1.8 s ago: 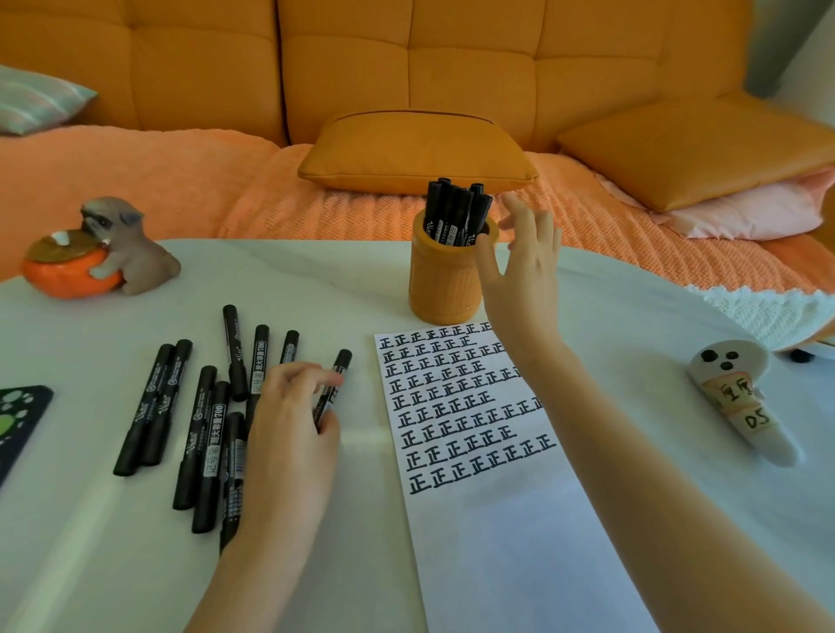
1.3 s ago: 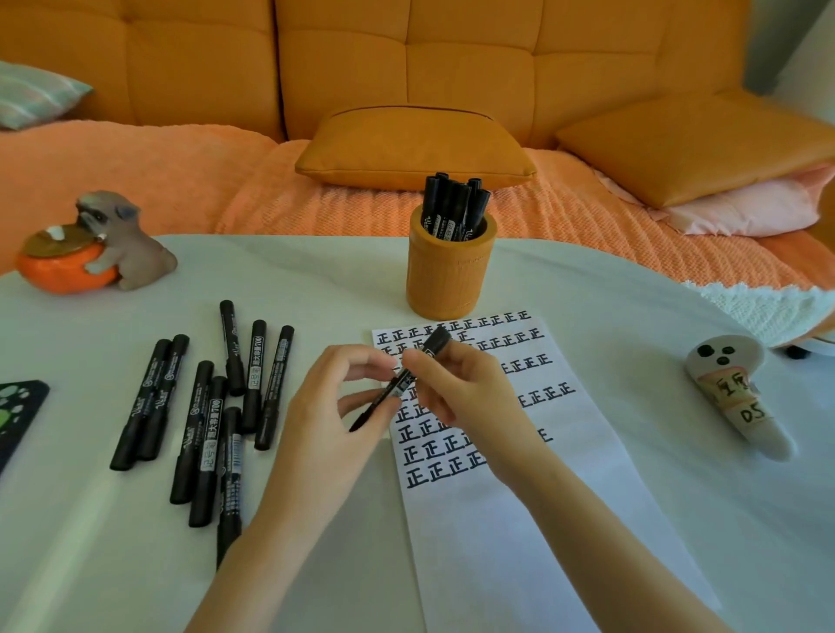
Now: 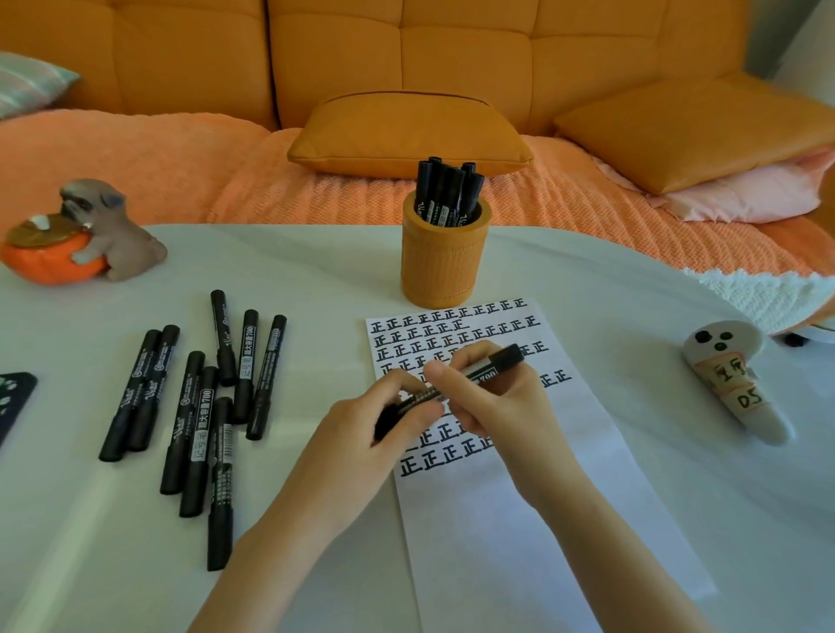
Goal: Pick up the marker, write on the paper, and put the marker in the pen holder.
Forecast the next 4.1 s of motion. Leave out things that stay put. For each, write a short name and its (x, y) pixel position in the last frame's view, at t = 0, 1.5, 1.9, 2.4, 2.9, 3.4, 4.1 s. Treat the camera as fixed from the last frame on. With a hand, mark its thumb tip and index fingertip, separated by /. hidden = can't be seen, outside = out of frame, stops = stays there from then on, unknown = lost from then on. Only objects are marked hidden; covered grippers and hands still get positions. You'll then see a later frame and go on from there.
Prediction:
black marker: (450, 389) (627, 394) stops
left hand: (447, 404)/(442, 396) (421, 426)/(418, 408) stops
right hand: (427, 366)/(446, 377) (582, 377)/(593, 407) (575, 376)/(586, 408) (586, 376)/(596, 409) (585, 391)/(599, 414) (585, 387)/(597, 410) (580, 383)/(594, 412)

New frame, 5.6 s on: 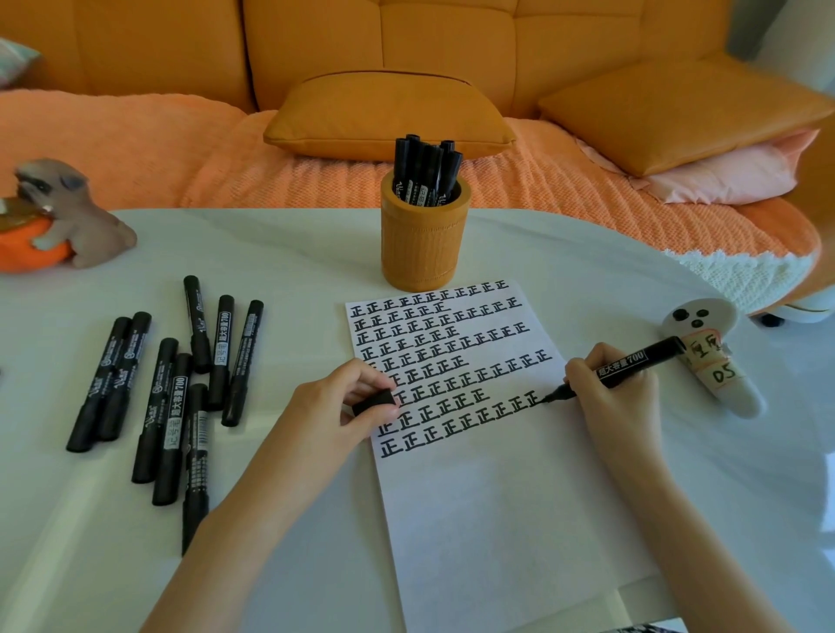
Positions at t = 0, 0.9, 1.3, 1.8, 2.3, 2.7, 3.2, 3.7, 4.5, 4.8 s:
black marker: (613, 372) (533, 361) (486, 374) (475, 370) (445, 351) (411, 354) (470, 151) (427, 148) hidden hidden
black marker: (243, 362) (243, 362) (243, 362) (243, 362) (243, 362) (243, 362) (243, 362) (243, 362) (274, 325) (335, 319)
left hand: (398, 409)/(397, 389) (432, 403)/(416, 379) (448, 411)/(427, 385) (442, 409)/(425, 392) (420, 375)/(411, 361) (400, 355)/(398, 346) (338, 343)/(350, 338) (288, 367)/(294, 340) (269, 362)/(284, 328) (336, 352)/(337, 311)
right hand: (572, 371)/(584, 392) (504, 327)/(506, 364) (468, 337)/(474, 371) (451, 346)/(459, 379) (439, 327)/(438, 401) (415, 355)/(416, 340) (467, 143)/(501, 111) (429, 163)/(434, 101) (423, 246)/(409, 234) (362, 306)/(362, 320)

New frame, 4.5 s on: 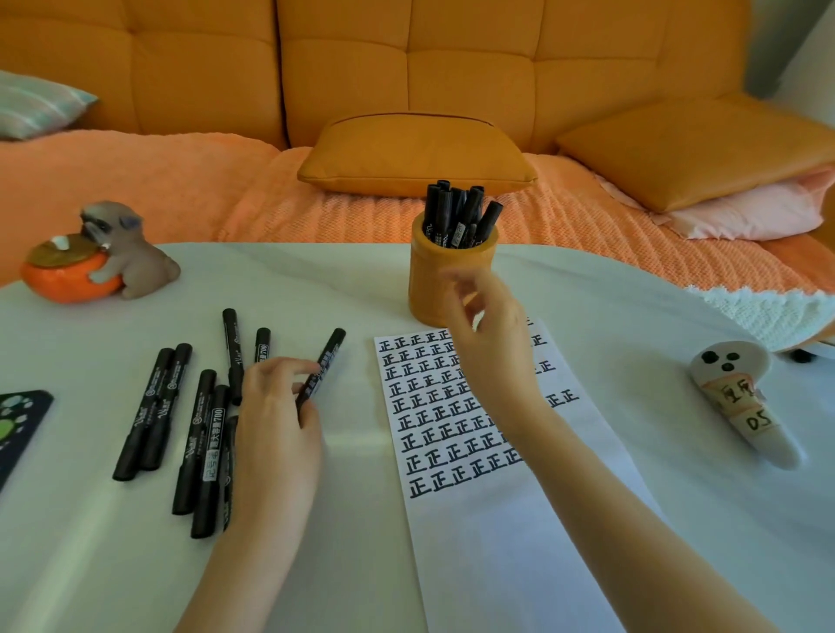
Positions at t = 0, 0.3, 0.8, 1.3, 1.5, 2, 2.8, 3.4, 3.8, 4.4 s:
black marker: (320, 369) (382, 371) (428, 379) (453, 389) (473, 397) (632, 388) (660, 415) stops
left hand: (303, 396)/(319, 364) (369, 390)/(372, 351) (405, 397)/(415, 395) (432, 406)/(440, 405) (447, 417)/(444, 402) (424, 430)/(422, 391) (429, 442)/(425, 413) stops
right hand: (454, 288)/(441, 277) (395, 346)/(393, 358) (425, 343)/(432, 373) (448, 349)/(450, 379) (455, 356)/(467, 382) (603, 358)/(576, 372) (599, 391)/(613, 425) (603, 392)/(617, 424) (602, 391)/(616, 424) (606, 409)/(625, 427)

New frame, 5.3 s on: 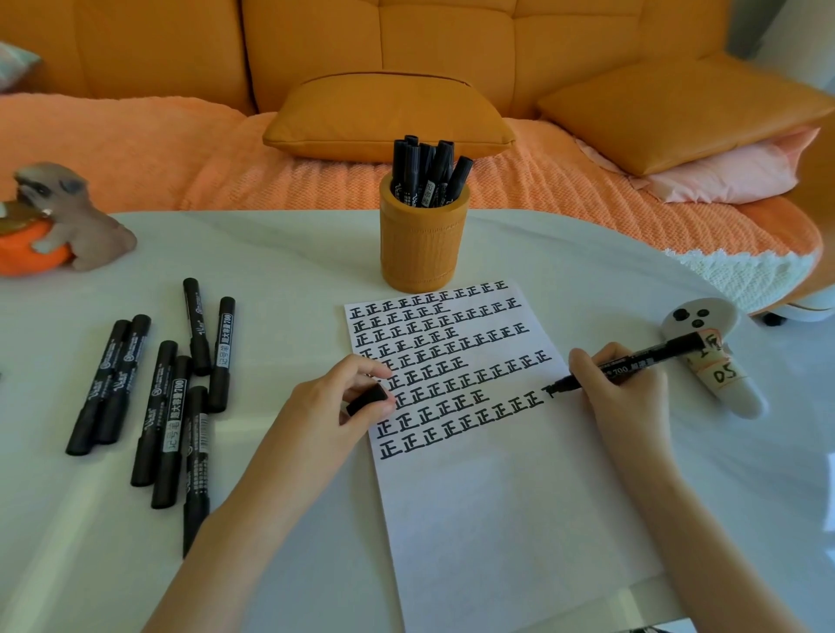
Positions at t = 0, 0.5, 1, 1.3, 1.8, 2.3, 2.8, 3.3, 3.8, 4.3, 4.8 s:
black marker: (624, 364) (623, 365) (621, 366) (629, 365) (641, 364) (597, 347) (488, 368) (476, 369) (442, 354) (406, 355) (463, 154)
left hand: (395, 405)/(396, 380) (395, 403)/(396, 380) (394, 403)/(394, 378) (395, 403)/(396, 378) (394, 403)/(393, 381) (416, 399)/(400, 376) (445, 409)/(425, 386) (445, 409)/(436, 387) (410, 372)/(409, 361) (398, 355)/(394, 352) (310, 354)/(319, 337)
right hand: (572, 354)/(583, 382) (573, 366)/(593, 390) (569, 366)/(587, 390) (578, 366)/(601, 389) (590, 362)/(605, 385) (555, 317)/(556, 347) (466, 339)/(494, 372) (448, 354)/(465, 377) (439, 334)/(438, 410) (409, 359)/(414, 343) (457, 157)/(482, 118)

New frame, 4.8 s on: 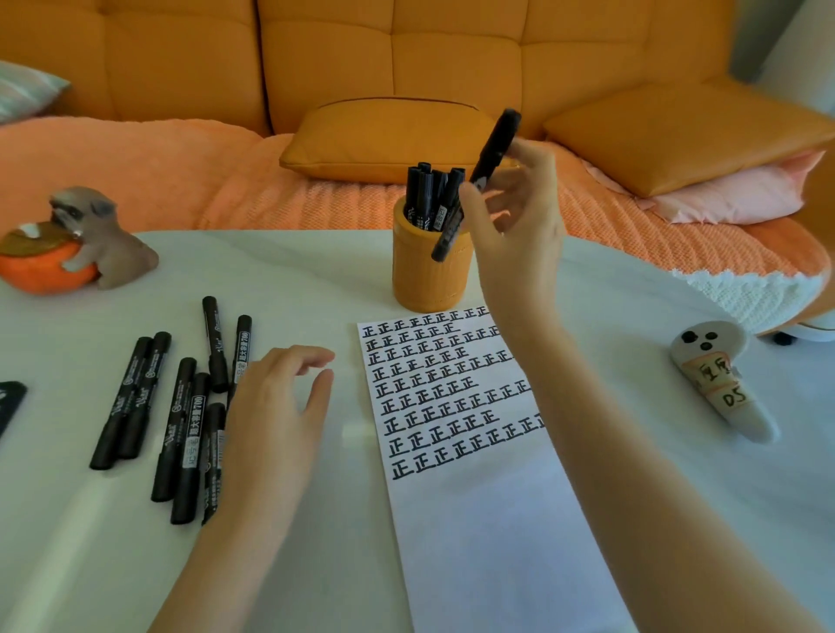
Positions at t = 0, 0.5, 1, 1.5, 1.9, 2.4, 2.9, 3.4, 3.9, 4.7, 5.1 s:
black marker: (476, 184) (444, 189) hidden hidden hidden hidden hidden hidden hidden hidden hidden
black marker: (241, 355) (241, 355) (232, 348) (292, 360) (352, 344) (428, 376) (431, 385) (545, 361) (648, 384) (644, 387) (652, 387)
left hand: (325, 373)/(334, 356) (293, 387)/(304, 372) (274, 395)/(289, 371) (290, 392)/(303, 376) (329, 374)/(341, 359) (412, 393)/(427, 394) (424, 395)/(436, 402) (394, 390)/(413, 380) (412, 423)/(401, 403) stops
right hand: (470, 187)/(494, 151) (441, 195)/(446, 155) (453, 267)/(453, 239) (462, 354)/(443, 339) (417, 356)/(413, 348) (414, 361)/(415, 389) (422, 359)/(422, 395) (504, 344)/(524, 363) (588, 355)/(602, 394) (597, 366)/(599, 398) (609, 368)/(607, 394)

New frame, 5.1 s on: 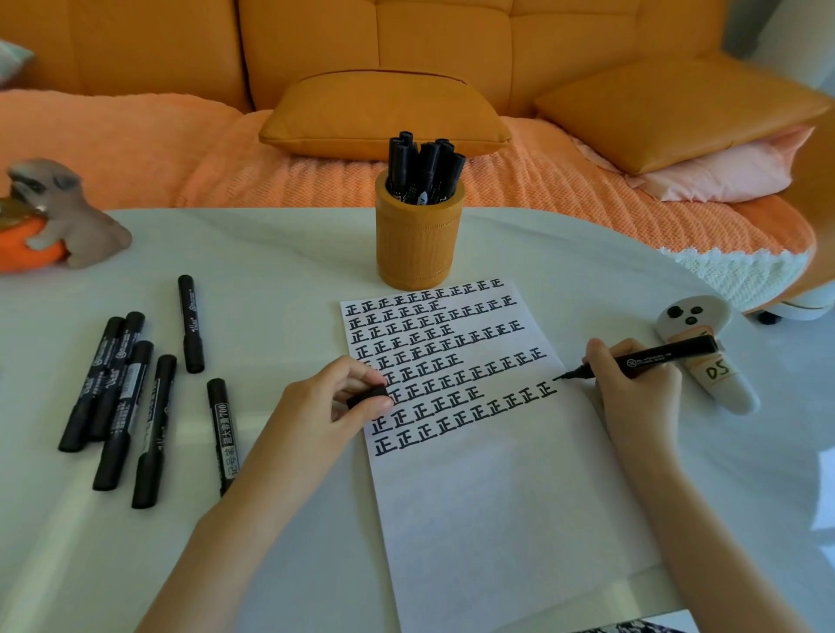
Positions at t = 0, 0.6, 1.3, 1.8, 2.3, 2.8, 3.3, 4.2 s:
black marker: (635, 359) (634, 359) (636, 358) (635, 359) (630, 360) (638, 360) (632, 359) (659, 348)
right hand: (594, 343)/(592, 369) (589, 356)/(591, 378) (591, 352)/(594, 377) (592, 348)/(589, 372) (583, 357)/(590, 381) (592, 357)/(596, 377) (585, 360)/(593, 383) (601, 322)/(607, 348)

